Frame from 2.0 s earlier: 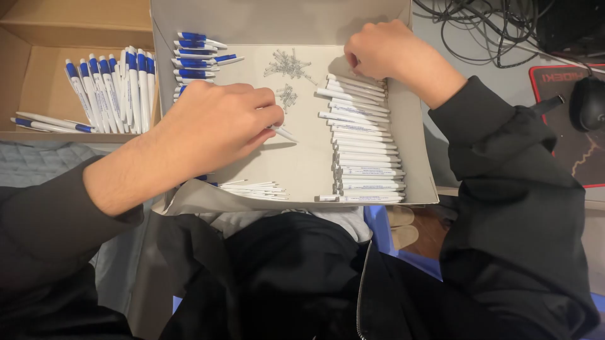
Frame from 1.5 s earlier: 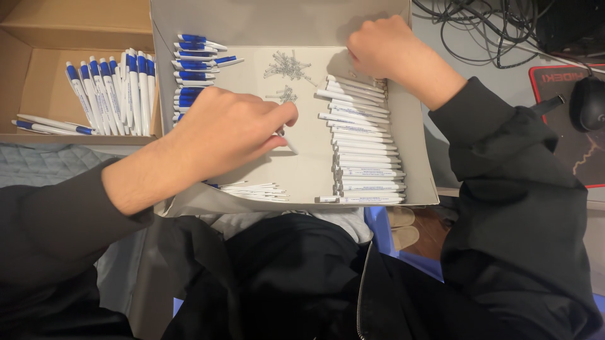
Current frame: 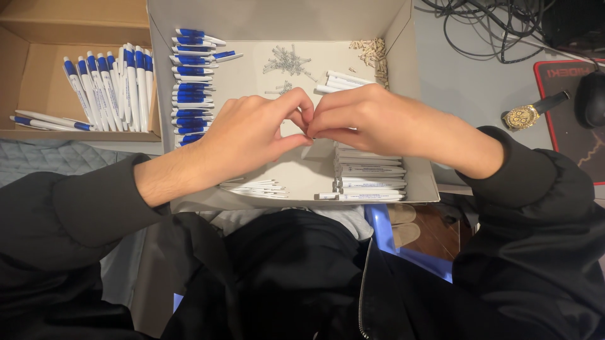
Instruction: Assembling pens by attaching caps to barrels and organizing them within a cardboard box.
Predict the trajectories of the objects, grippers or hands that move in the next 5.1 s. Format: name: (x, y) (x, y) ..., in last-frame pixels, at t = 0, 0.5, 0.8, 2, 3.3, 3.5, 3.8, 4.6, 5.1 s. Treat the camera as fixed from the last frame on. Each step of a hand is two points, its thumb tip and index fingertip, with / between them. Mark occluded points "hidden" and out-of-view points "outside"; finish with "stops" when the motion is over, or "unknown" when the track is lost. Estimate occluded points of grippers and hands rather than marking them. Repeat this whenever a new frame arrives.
white pen barrel: (306, 149) (305, 149) (304, 148) (314, 130) (316, 128) (315, 129) (316, 133) (325, 144) (326, 143)
blue and white pen cap: hidden hidden hidden (267, 104) (273, 127) (276, 126) (282, 131) (293, 144) (294, 148)
left hand: (307, 141)/(304, 122) (277, 120)/(270, 110) (191, 94)/(192, 97) (259, 104)/(275, 101) (269, 137)/(289, 118) (273, 138)/(292, 119) (279, 142)/(299, 122) (296, 154)/(307, 148) (301, 157)/(304, 146)
right hand: (319, 139)/(310, 140) (320, 149)/(297, 142) (316, 150)/(295, 143) (310, 138)/(335, 141) (313, 137)/(312, 141) (315, 138)/(311, 140) (312, 141)/(310, 142) (311, 150)/(340, 154) (315, 148)/(334, 154)

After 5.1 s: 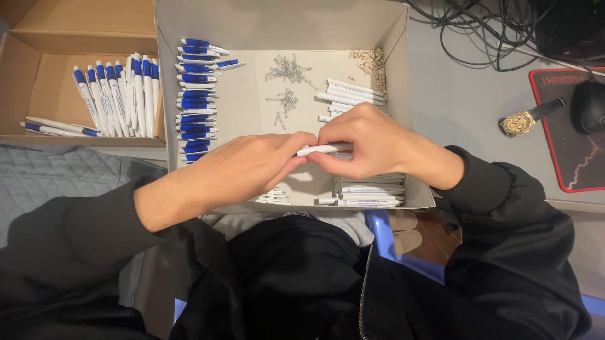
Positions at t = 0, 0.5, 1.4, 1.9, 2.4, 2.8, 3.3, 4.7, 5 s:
white pen barrel: (326, 148) (329, 136) (305, 143) (303, 144) (304, 145) (307, 145) stops
blue and white pen cap: (295, 153) (277, 152) (246, 150) (252, 151) (253, 152) (251, 152) hidden (252, 154) (251, 154)
left hand: (302, 161)/(304, 151) (296, 146)/(296, 143) (261, 149)/(272, 145) (269, 161)/(270, 145) (271, 159)/(272, 148) (268, 153)/(274, 151) (267, 147)/(268, 159) (270, 155)/(268, 151) (268, 150)/(267, 156)
right hand: (315, 153)/(334, 159) (329, 140)/(317, 125) (344, 138)/(334, 135) (346, 137)/(337, 139) (347, 138)/(341, 145) (346, 144)/(336, 139) (347, 141)/(338, 140) (344, 146)/(338, 148) (346, 147)/(338, 143)

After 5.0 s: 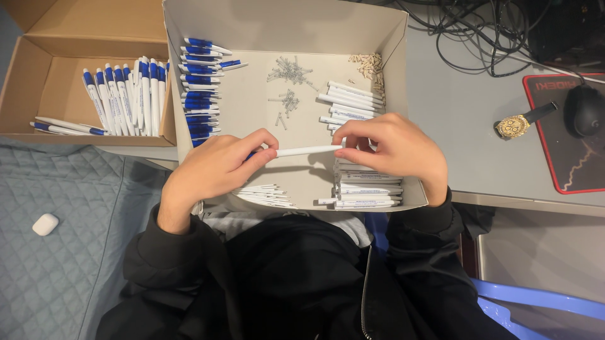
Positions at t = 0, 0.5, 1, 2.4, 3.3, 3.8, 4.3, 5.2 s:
left hand: (269, 151)/(268, 158) (268, 149)/(269, 159) (275, 165)/(271, 152) (275, 160)/(274, 159) (272, 154)/(271, 157) (273, 153)/(272, 161) (275, 163)/(274, 157) (277, 166)/(275, 156)
right hand: (344, 149)/(336, 145) (338, 146)/(332, 154) (342, 148)/(342, 163) (338, 147)/(342, 162) (341, 155)/(337, 153) (338, 149)/(334, 158) (340, 148)/(350, 165) (338, 152)/(341, 165)

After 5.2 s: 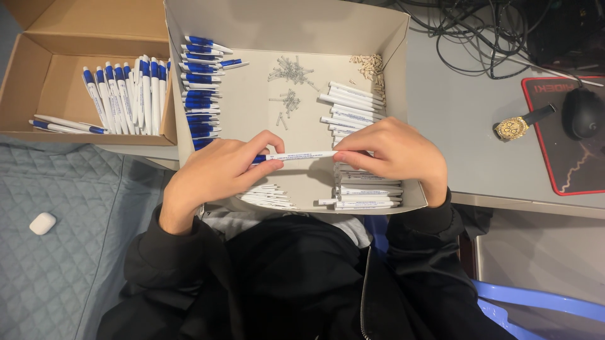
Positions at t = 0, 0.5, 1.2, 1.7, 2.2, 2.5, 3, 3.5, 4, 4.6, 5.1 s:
white pen barrel: (304, 155) (307, 153) (304, 157) (308, 157) (305, 155) (309, 156) (304, 152) (102, 56) (127, 94) hidden hidden
blue and white pen cap: (258, 159) (259, 156) (259, 158) (260, 157) (261, 156) (262, 156) (253, 147) (174, 94) (111, 50) hidden hidden
left hand: (278, 166)/(276, 156) (278, 159)/(275, 156) (280, 164)/(276, 157) (276, 155)/(275, 162) (279, 163)/(277, 154) (277, 159)/(275, 158) (271, 160)/(277, 145) (77, 5)/(89, 25) (130, 54)/(111, 37) (231, 82)/(236, 74) (272, 130)/(284, 116)
right hand: (339, 152)/(342, 166) (341, 152)/(347, 164) (339, 155)/(340, 169) (335, 160)/(335, 161) (337, 154)/(350, 168) (336, 163)/(337, 165) (335, 164)/(343, 168) (340, 175)/(343, 170) (348, 174)/(347, 176) (349, 178)/(351, 176) (346, 157)/(344, 159)

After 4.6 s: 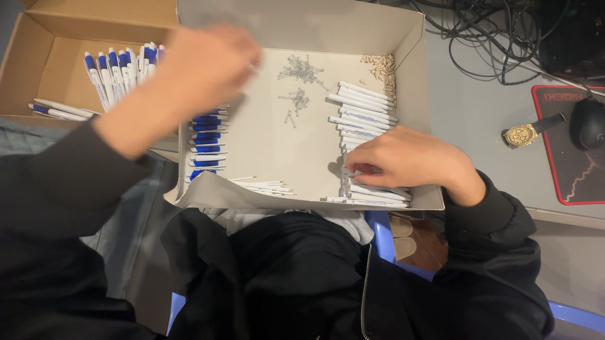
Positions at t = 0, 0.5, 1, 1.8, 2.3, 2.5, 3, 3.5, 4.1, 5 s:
white pen barrel: hidden hidden hidden hidden (365, 143) (365, 141) (372, 133) (381, 125) (381, 128) (376, 135)
thin white ink refill: hidden hidden hidden hidden hidden hidden hidden (324, 130) (323, 130) (335, 138)
left hand: (242, 73)/(247, 65) (280, 125)/(293, 111) (303, 113)/(321, 95) (261, 187)/(262, 178) (253, 183)/(256, 183) (257, 183)/(258, 181) (296, 148)/(291, 148) (303, 133)/(300, 134) (303, 132)/(299, 132) (311, 137)/(313, 136)
right hand: (358, 177)/(360, 175) (357, 156)/(354, 158) (363, 137)/(359, 144) (351, 144)/(359, 154) (352, 147)/(359, 152) (355, 147)/(360, 150) (357, 133)/(358, 147) (362, 126)/(358, 124) (363, 129)/(359, 126) (360, 139)/(352, 139)

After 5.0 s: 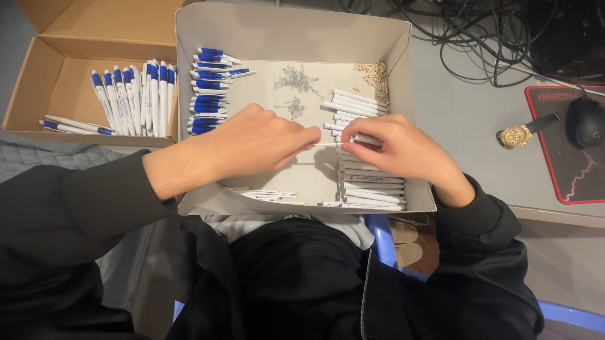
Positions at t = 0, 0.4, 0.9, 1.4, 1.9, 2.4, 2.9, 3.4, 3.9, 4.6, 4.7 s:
white pen barrel: (367, 139) (367, 135) (361, 143) (365, 143) (357, 149) (333, 155) (320, 162) (314, 168) stops
left hand: (304, 143)/(306, 142) (303, 135)/(306, 133) (317, 139)/(313, 137) (340, 145)/(350, 130) (329, 142)/(335, 141) (306, 150)/(310, 160) (303, 156)/(312, 158) (314, 162)/(317, 160) (315, 162)/(312, 162) (318, 158)/(308, 158) (317, 156)/(309, 155)
right hand: (352, 144)/(344, 144) (350, 140)/(334, 131) (347, 149)/(329, 137) (344, 147)/(338, 146) (333, 164)/(325, 159) (319, 172)/(338, 169) (377, 67)/(352, 68) (387, 70)/(389, 81) (379, 74)/(383, 82) stops

